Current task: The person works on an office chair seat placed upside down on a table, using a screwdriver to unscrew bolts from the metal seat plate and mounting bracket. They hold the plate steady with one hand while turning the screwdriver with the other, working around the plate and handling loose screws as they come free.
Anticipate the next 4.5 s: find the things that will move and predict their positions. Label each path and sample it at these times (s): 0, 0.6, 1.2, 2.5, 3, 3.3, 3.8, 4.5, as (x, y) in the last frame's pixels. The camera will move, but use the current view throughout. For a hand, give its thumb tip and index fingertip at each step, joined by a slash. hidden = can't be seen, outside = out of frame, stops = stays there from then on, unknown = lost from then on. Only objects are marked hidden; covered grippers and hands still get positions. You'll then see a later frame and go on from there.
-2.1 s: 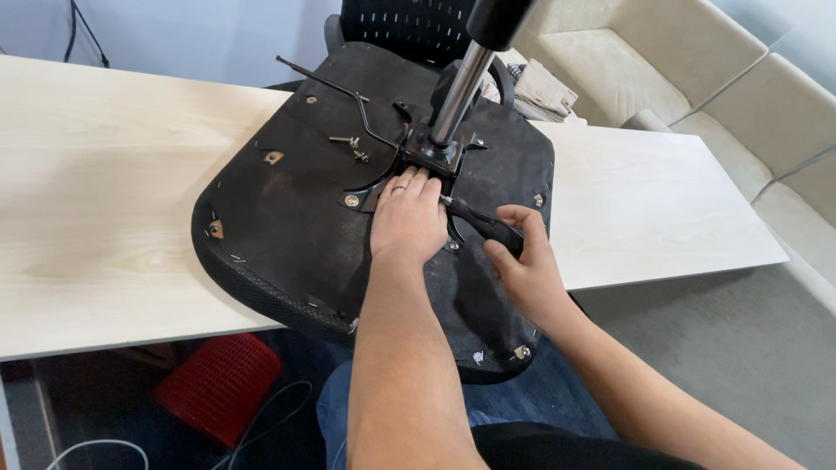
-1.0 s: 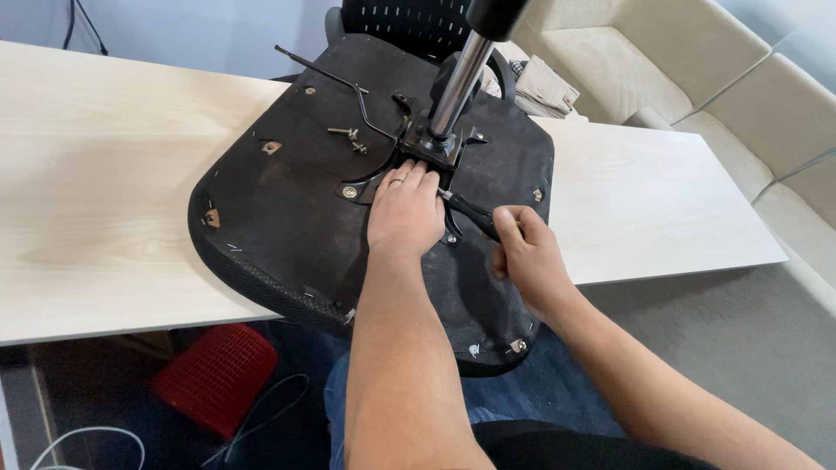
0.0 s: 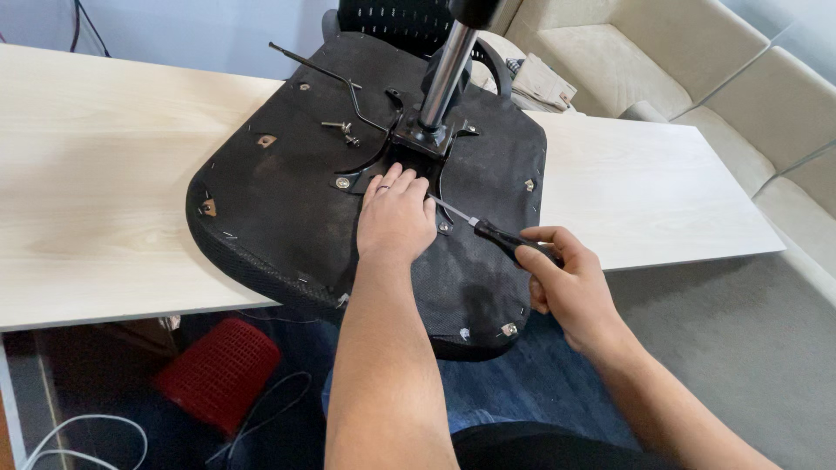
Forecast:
black-handled screwdriver: (498, 236) (492, 235) (484, 239) (529, 238) (524, 219) (522, 217) (523, 212) (539, 226)
left hand: (430, 193)/(423, 178) (430, 206)/(430, 193) (451, 227)/(425, 178) (445, 209)/(430, 177) (441, 224)/(425, 187) (443, 225)/(425, 188) (443, 227)/(425, 190) (596, 115)/(592, 166)
right hand: (521, 251)/(518, 238) (521, 246)/(518, 238) (515, 243)/(512, 241) (571, 244)/(549, 250) (566, 220)/(543, 223) (567, 218)/(544, 221) (557, 208)/(550, 210) (562, 206)/(545, 214)

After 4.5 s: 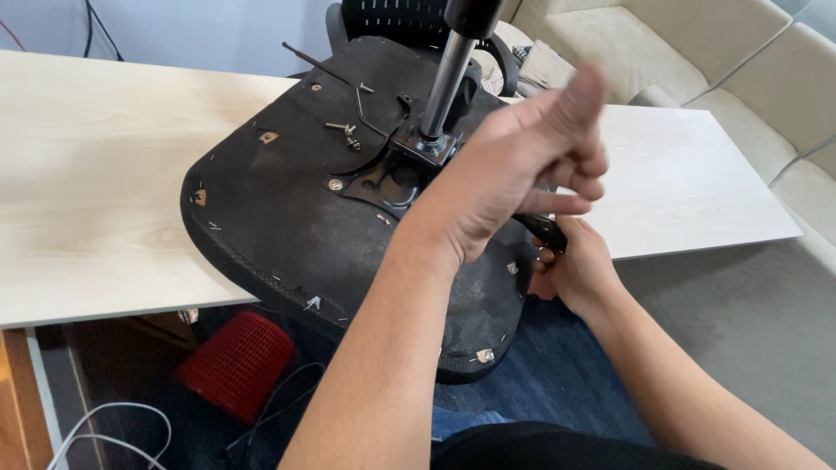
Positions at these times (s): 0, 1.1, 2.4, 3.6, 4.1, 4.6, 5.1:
black-handled screwdriver: (536, 226) (479, 185) (533, 182) stops
left hand: (570, 117)/(578, 167) (718, 79)/(696, 127) (461, 216)/(482, 166) (467, 211)/(482, 165) stops
right hand: (559, 206)/(542, 214) (543, 207)/(537, 199) (562, 188)/(568, 173) (567, 174)/(567, 175) (568, 190)/(570, 179) (569, 190)/(569, 181) (571, 174)/(564, 185)

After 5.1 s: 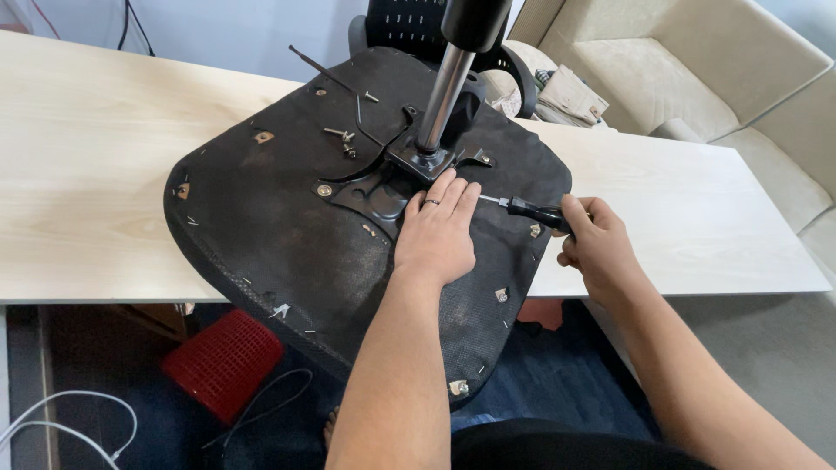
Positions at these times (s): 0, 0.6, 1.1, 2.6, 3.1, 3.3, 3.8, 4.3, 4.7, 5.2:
black-handled screwdriver: (528, 210) (526, 194) (526, 204) (518, 215) (521, 205) (522, 205) (525, 198) (529, 185) (531, 179) (528, 187)
right hand: (566, 200)/(559, 210) (557, 197)/(565, 187) (548, 214)/(566, 191) (545, 225)/(560, 216) (551, 208)/(564, 200) (546, 210)/(563, 196) (550, 200)/(564, 189) (555, 182)/(569, 176) (558, 172)/(575, 166) (558, 186)/(572, 180)

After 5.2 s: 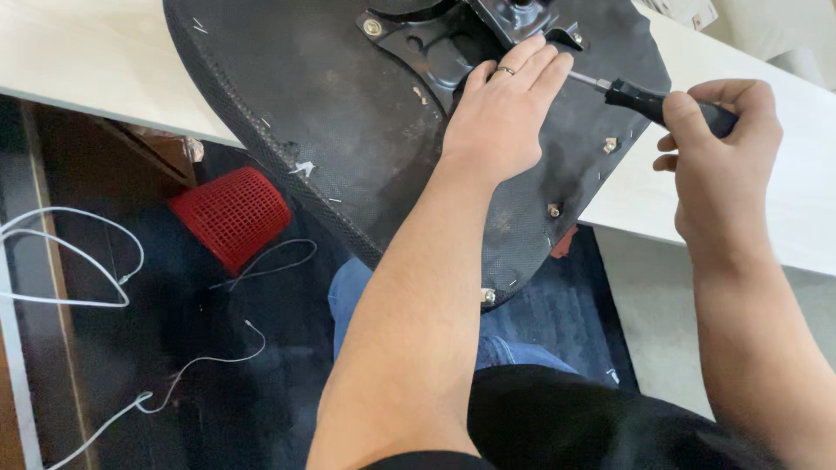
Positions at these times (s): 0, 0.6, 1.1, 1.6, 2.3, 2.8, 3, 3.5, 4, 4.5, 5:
black-handled screwdriver: (632, 97) (640, 100) (635, 100) (642, 87) (632, 86) (621, 86) (625, 92) (616, 124) (607, 137) (599, 144) (614, 149)
left hand: (521, 120)/(564, 59) (525, 112)/(563, 57) (521, 114)/(556, 59) (521, 119)/(556, 55) (517, 121)/(552, 55) (514, 123)/(550, 53) (513, 123)/(549, 56) (521, 126)/(552, 71) (523, 131)/(549, 78) (540, 137)/(559, 92) (590, 139)/(601, 140)
right hand: (677, 103)/(697, 100) (675, 121)/(701, 87) (669, 129)/(698, 88) (678, 109)/(698, 84) (671, 99)/(691, 87) (663, 100)/(685, 89) (657, 114)/(680, 83) (642, 147)/(664, 126) (645, 152)/(636, 158) (658, 142)/(623, 174) (634, 164)/(622, 159)

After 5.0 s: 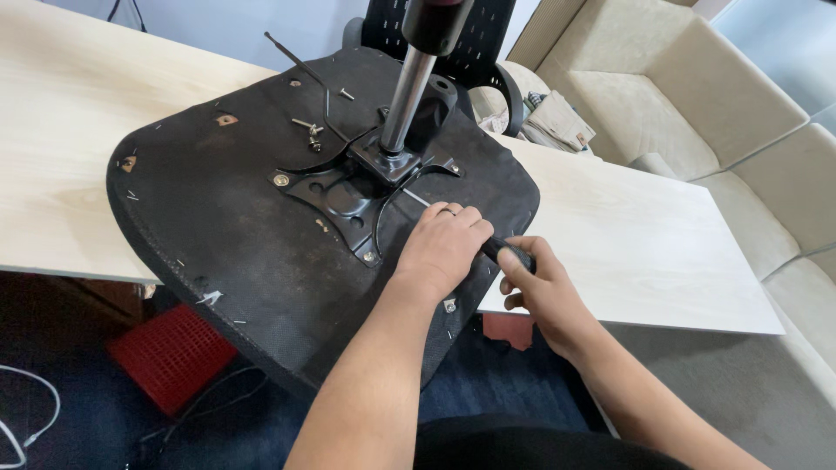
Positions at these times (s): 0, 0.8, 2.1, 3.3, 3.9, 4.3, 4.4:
black-handled screwdriver: (491, 245) (492, 235) (505, 235) (500, 232) (502, 226) stops
left hand: (472, 240)/(481, 239) (475, 237)/(479, 228) (494, 230)/(500, 223) (483, 231)/(492, 226) stops
right hand: (505, 256)/(502, 252) (506, 243)/(510, 238) (512, 224)/(513, 228) (506, 253)/(513, 219) (516, 236)/(523, 221) (514, 240)/(518, 217) (520, 232)/(520, 217)

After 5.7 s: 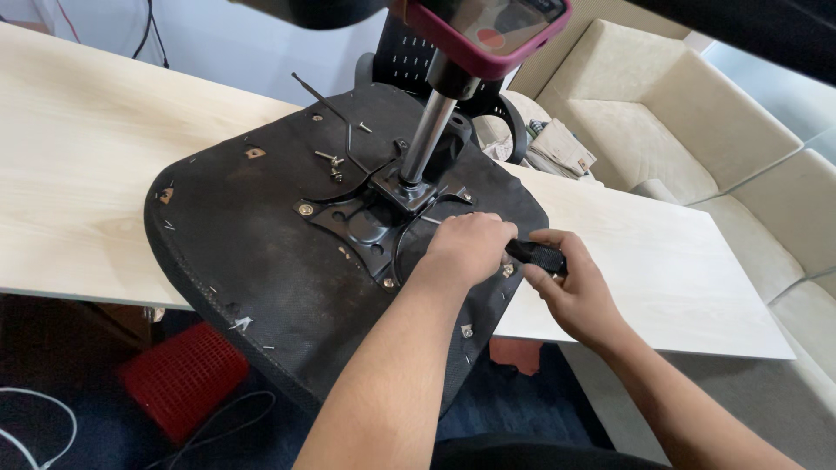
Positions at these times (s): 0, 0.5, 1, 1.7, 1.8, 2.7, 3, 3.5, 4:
left hand: (502, 258)/(504, 246) (505, 251)/(499, 237) (509, 253)/(498, 242) (509, 252)/(499, 240) (507, 253)/(498, 239) (497, 252)/(493, 247) (499, 252)/(502, 242) (495, 250)/(502, 227) (495, 247)/(500, 237)
right hand: (528, 268)/(534, 242) (527, 256)/(533, 228) (524, 256)/(534, 238) (529, 258)/(533, 231) (535, 249)/(539, 233) (525, 266)/(527, 235) (542, 237)/(535, 249) (538, 250)/(537, 234) (531, 253)/(531, 238)

